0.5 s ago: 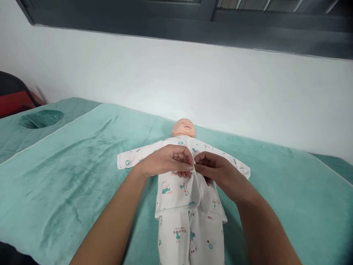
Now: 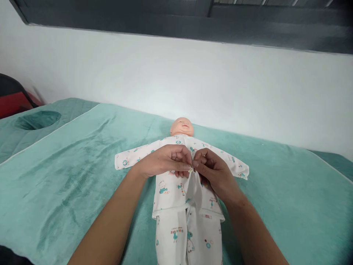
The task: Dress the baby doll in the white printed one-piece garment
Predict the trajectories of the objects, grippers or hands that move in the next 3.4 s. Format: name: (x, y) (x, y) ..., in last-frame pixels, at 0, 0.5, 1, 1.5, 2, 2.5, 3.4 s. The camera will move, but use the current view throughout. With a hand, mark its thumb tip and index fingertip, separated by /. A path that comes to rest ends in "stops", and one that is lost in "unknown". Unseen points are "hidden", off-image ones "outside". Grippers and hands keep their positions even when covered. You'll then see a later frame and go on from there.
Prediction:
left hand: (191, 167)/(191, 166) (193, 170)/(191, 166) (193, 169)/(188, 166) (188, 171)/(187, 165) (187, 168)/(187, 164) (191, 168)/(193, 166) (153, 217)/(157, 219)
right hand: (193, 159)/(196, 163) (193, 163)/(194, 163) (190, 175)/(194, 167) (186, 175)/(193, 167) (190, 168)/(193, 165) (191, 165)/(195, 167) (217, 223)/(215, 226)

